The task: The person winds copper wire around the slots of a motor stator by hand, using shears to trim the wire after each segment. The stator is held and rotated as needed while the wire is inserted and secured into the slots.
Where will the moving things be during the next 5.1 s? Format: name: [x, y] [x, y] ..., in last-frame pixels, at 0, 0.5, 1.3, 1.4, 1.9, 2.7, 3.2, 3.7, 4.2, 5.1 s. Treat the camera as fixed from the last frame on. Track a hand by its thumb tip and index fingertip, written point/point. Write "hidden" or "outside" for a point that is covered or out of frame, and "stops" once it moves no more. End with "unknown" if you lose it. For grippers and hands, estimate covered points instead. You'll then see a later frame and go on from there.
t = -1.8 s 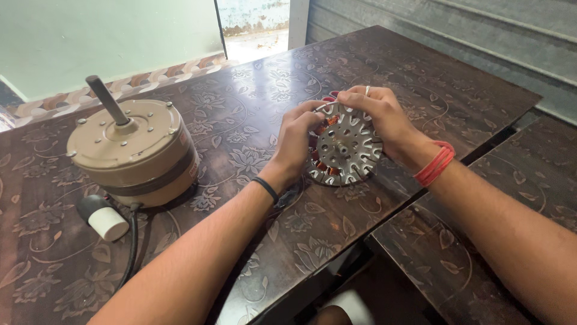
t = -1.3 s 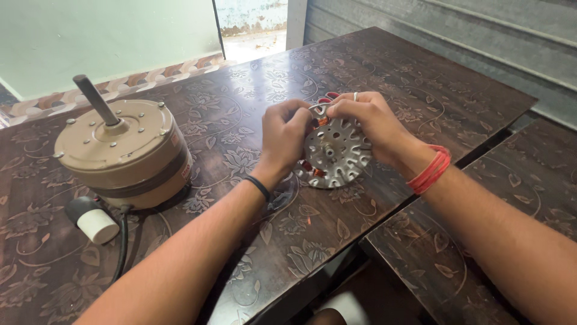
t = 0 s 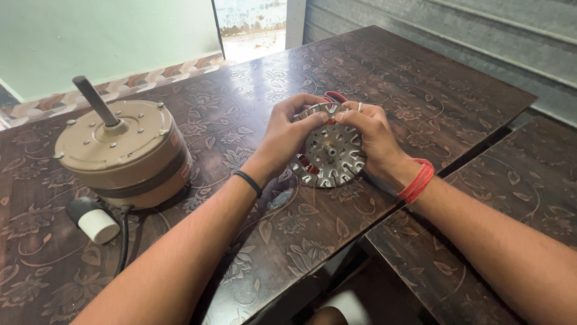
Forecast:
thin copper wire: [292, 199] [293, 197] [293, 199] [293, 199] [293, 199] [291, 203] [291, 202] [289, 201] [291, 200] [342, 103]
left hand: [324, 116]/[326, 107] [325, 117]/[330, 103] [326, 110]/[329, 101] [328, 114]/[334, 103] [320, 123]/[333, 125] [324, 92]/[334, 101] [329, 117]/[326, 106] [324, 107]/[324, 107] [337, 130]/[329, 105] [360, 125]/[331, 127]
right hand: [342, 115]/[333, 117] [343, 115]/[338, 117] [330, 134]/[332, 127] [328, 131]/[335, 125] [357, 100]/[368, 97] [359, 97]/[358, 102] [362, 100]/[357, 107] [350, 88]/[351, 92] [354, 95]/[354, 102] [341, 101]/[343, 96]

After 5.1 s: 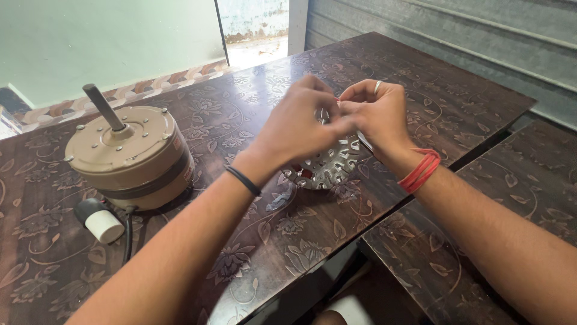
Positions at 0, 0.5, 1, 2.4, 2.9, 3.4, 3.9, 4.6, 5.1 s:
thin copper wire: [339, 107] [339, 200] [326, 192] [309, 191] [303, 198] [295, 199] [298, 202] [299, 207] [294, 205]
left hand: [356, 128]/[328, 130] [332, 122]/[321, 125] [315, 112]/[304, 117] [298, 154]/[293, 144] [296, 143]/[286, 142] [302, 169]/[295, 164] [301, 166]/[314, 178] [304, 184]/[308, 192] [305, 184]/[304, 191]
right hand: [338, 105]/[340, 100] [336, 103]/[344, 99] [343, 112]/[329, 111] [324, 141]/[325, 120] [324, 138]/[324, 126] [321, 142]/[322, 131] [325, 137]/[323, 123] [323, 130]/[321, 129] [333, 123]/[328, 130]

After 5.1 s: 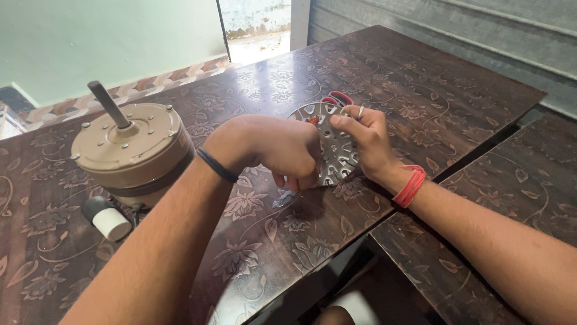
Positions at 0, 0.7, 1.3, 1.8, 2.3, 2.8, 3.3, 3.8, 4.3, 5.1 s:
thin copper wire: [298, 200] [304, 231] [324, 135] hidden hidden hidden [314, 119] [307, 189] [318, 191] [306, 188]
left hand: [310, 180]/[308, 187] [321, 224]/[308, 224] [330, 137]/[302, 131] [330, 127]/[308, 125] [319, 154]/[305, 149] [311, 154]/[319, 163] [327, 85]/[317, 90] [326, 94]/[325, 91] [326, 101]/[320, 97] [310, 117]/[300, 129]
right hand: [337, 118]/[332, 126] [329, 126]/[331, 131] [333, 126]/[330, 132] [331, 123]/[333, 134] [330, 123]/[327, 123] [335, 126]/[327, 115] [334, 122]/[330, 125] [333, 123]/[334, 103] [336, 121]/[334, 101] [338, 122]/[331, 125]

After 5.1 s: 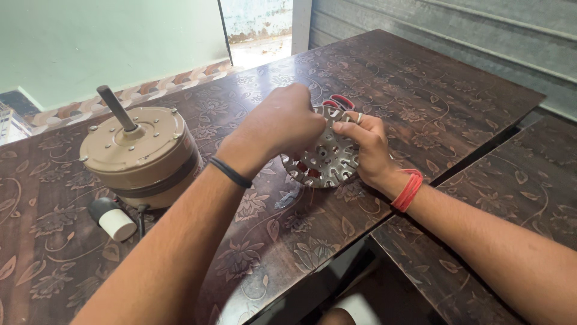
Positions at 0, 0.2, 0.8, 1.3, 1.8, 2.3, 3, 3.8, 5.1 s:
left hand: [312, 120]/[302, 131] [312, 125]/[298, 132] [316, 133]/[300, 141] [313, 150]/[304, 150] [321, 159]/[321, 168] [305, 158]/[316, 172] [303, 156]/[318, 167] [310, 158]/[308, 169] [325, 131]/[311, 131]
right hand: [340, 125]/[333, 128] [336, 122]/[332, 125] [330, 130]/[334, 114] [334, 129]/[326, 126] [335, 129]/[325, 119] [332, 128]/[330, 128] [332, 133]/[333, 123] [331, 125]/[330, 130] [331, 125]/[328, 124]

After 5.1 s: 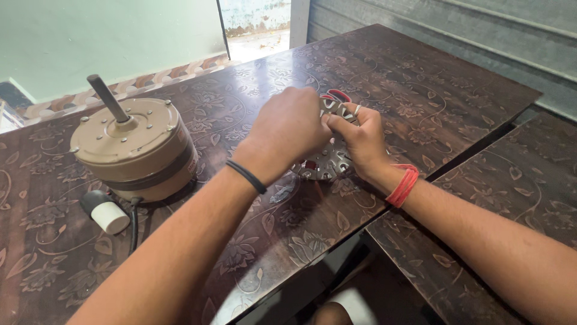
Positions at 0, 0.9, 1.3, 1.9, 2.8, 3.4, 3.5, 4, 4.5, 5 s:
thin copper wire: hidden [313, 185] [311, 183] [306, 183] [299, 182] [297, 184] [294, 186] [299, 180] [309, 186] [304, 182]
left hand: [322, 124]/[307, 124] [306, 118]/[298, 127] [311, 116]/[297, 123] [312, 114]/[295, 126] [307, 129]/[300, 136] [302, 128]/[299, 134] [303, 129]/[297, 131] [298, 144]/[295, 152] [315, 124]/[301, 128] [301, 137]/[292, 136]

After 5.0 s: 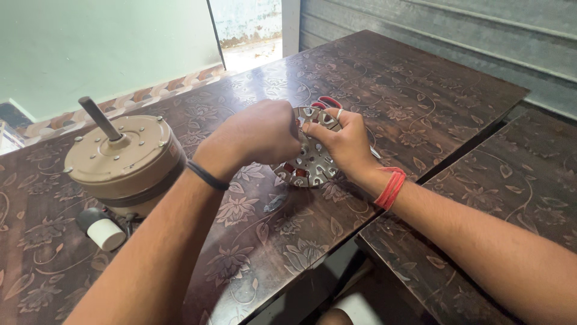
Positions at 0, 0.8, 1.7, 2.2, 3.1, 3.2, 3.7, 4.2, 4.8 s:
thin copper wire: [294, 191] [306, 187] [295, 118] [303, 106] [329, 211] [323, 194] [313, 123] [310, 128] [307, 129]
left hand: [289, 147]/[281, 147] [321, 177]/[299, 169] [286, 104]/[283, 108] [301, 95]/[292, 102] [305, 121]/[296, 117] [306, 123]/[298, 127] [309, 119]/[303, 123] [301, 130]/[296, 133] [296, 142]/[297, 146]
right hand: [307, 126]/[307, 126] [308, 128]/[309, 126] [309, 130]/[305, 123] [310, 126]/[320, 112] [313, 125]/[317, 103] [313, 125]/[318, 104] [330, 116]/[321, 113] [326, 125]/[316, 125] [324, 127]/[316, 124]

